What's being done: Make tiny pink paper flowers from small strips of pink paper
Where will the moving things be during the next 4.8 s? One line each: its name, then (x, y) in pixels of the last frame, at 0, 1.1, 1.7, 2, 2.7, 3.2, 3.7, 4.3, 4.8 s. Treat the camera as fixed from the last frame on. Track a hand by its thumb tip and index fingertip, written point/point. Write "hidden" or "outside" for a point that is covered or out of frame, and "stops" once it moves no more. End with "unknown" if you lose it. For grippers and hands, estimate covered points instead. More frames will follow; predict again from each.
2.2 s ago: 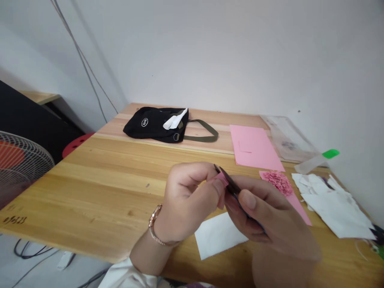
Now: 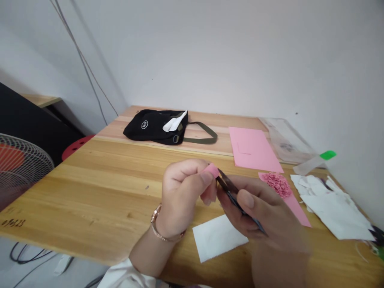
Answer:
small pink paper strip: (212, 170) (219, 178) (219, 179) (219, 178) (219, 178) (215, 170) (225, 177) (257, 202) (238, 210)
dark metal thread snips: (236, 198) (237, 196) (236, 196) (235, 195) (235, 195) (238, 199) (250, 184) (245, 186) (243, 187)
left hand: (215, 170)/(206, 201) (224, 177)/(210, 205) (221, 177)/(210, 205) (221, 178)/(210, 205) (221, 179)/(210, 206) (217, 170)/(211, 203) (223, 178)/(232, 202) (255, 209)/(257, 207) (233, 217)/(239, 216)
right hand: (240, 190)/(235, 207) (244, 189)/(246, 213) (243, 189)/(247, 213) (240, 188)/(244, 212) (239, 187)/(244, 213) (242, 194)/(239, 212) (246, 184)/(248, 187) (245, 191)/(247, 190) (244, 190)/(246, 190)

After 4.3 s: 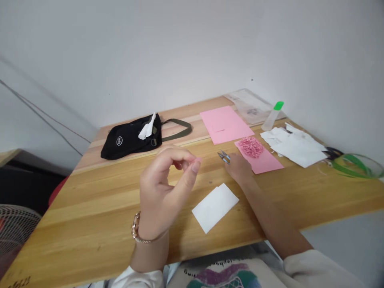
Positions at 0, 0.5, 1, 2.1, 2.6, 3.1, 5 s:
small pink paper strip: (197, 161) (182, 171) (169, 174) (108, 166) (106, 169) (104, 172) (185, 176)
left hand: (198, 166)/(197, 164) (181, 179)/(181, 175) (168, 177)/(168, 177) (118, 169)/(107, 170) unknown
right hand: (227, 162)/(229, 161) (226, 162)/(228, 161) (228, 157)/(228, 158) (231, 156)/(231, 156) (233, 156)/(233, 157) (224, 160)/(221, 161) (189, 170)/(190, 180)

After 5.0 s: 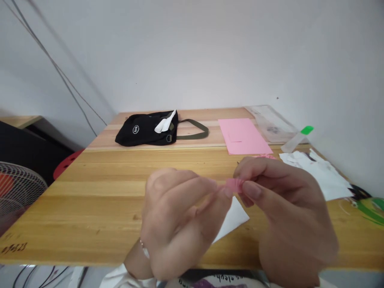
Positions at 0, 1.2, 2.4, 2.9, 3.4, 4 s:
small pink paper strip: (234, 186) (227, 183) (226, 182) (220, 174) (219, 170) (221, 174)
left hand: (217, 197)/(233, 196) (226, 189)/(231, 194) (225, 189)/(229, 197) (221, 182)/(226, 185) (219, 176)/(225, 175) (220, 178)/(225, 179)
right hand: (238, 179)/(240, 191) (236, 177)/(230, 187) (233, 180)/(228, 188) (226, 168)/(226, 180) (224, 177)/(222, 175) (226, 177)/(223, 179)

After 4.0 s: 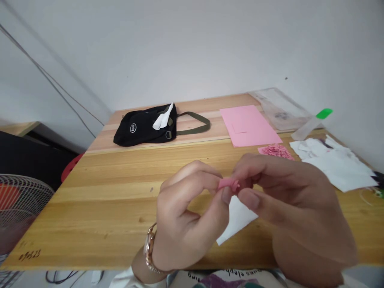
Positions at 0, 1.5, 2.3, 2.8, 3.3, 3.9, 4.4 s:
small pink paper strip: (229, 185) (232, 188) (231, 188) (231, 188) (213, 180) (216, 185) (221, 187)
left hand: (228, 191)/(235, 194) (231, 195)/(243, 196) (229, 198)/(239, 197) (231, 196)/(240, 198) (214, 189)/(226, 189) (214, 194)/(225, 194) (218, 194)/(231, 197)
right hand: (236, 190)/(232, 191) (242, 189)/(234, 192) (238, 198)/(233, 191) (238, 191)/(229, 191) (222, 187)/(215, 185) (228, 184)/(219, 190) (240, 181)/(224, 190)

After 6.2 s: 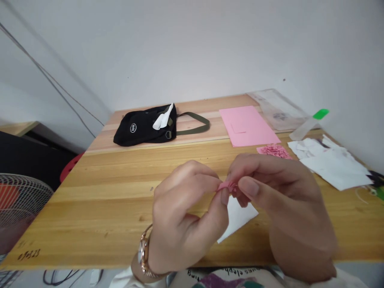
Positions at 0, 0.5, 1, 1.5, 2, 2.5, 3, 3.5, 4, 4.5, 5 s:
right hand: (237, 181)/(229, 190) (236, 180)/(228, 190) (237, 179)/(230, 190) (240, 183)/(228, 190) (232, 185)/(225, 189) (234, 179)/(229, 188) (233, 178)/(229, 190) (233, 182)/(230, 189) (234, 180)/(231, 191) (232, 187)/(228, 189) (233, 186)/(228, 190)

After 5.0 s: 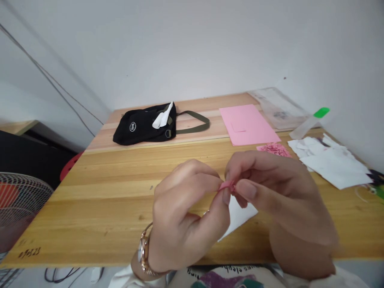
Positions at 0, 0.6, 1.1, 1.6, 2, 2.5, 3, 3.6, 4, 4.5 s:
right hand: (234, 185)/(229, 189) (240, 174)/(233, 187) (239, 179)/(234, 189) (240, 187)/(234, 190) (237, 187)/(232, 190) (238, 184)/(235, 190) (239, 179)/(235, 189) (240, 178)/(235, 189) (238, 182)/(233, 189) (237, 182)/(233, 190)

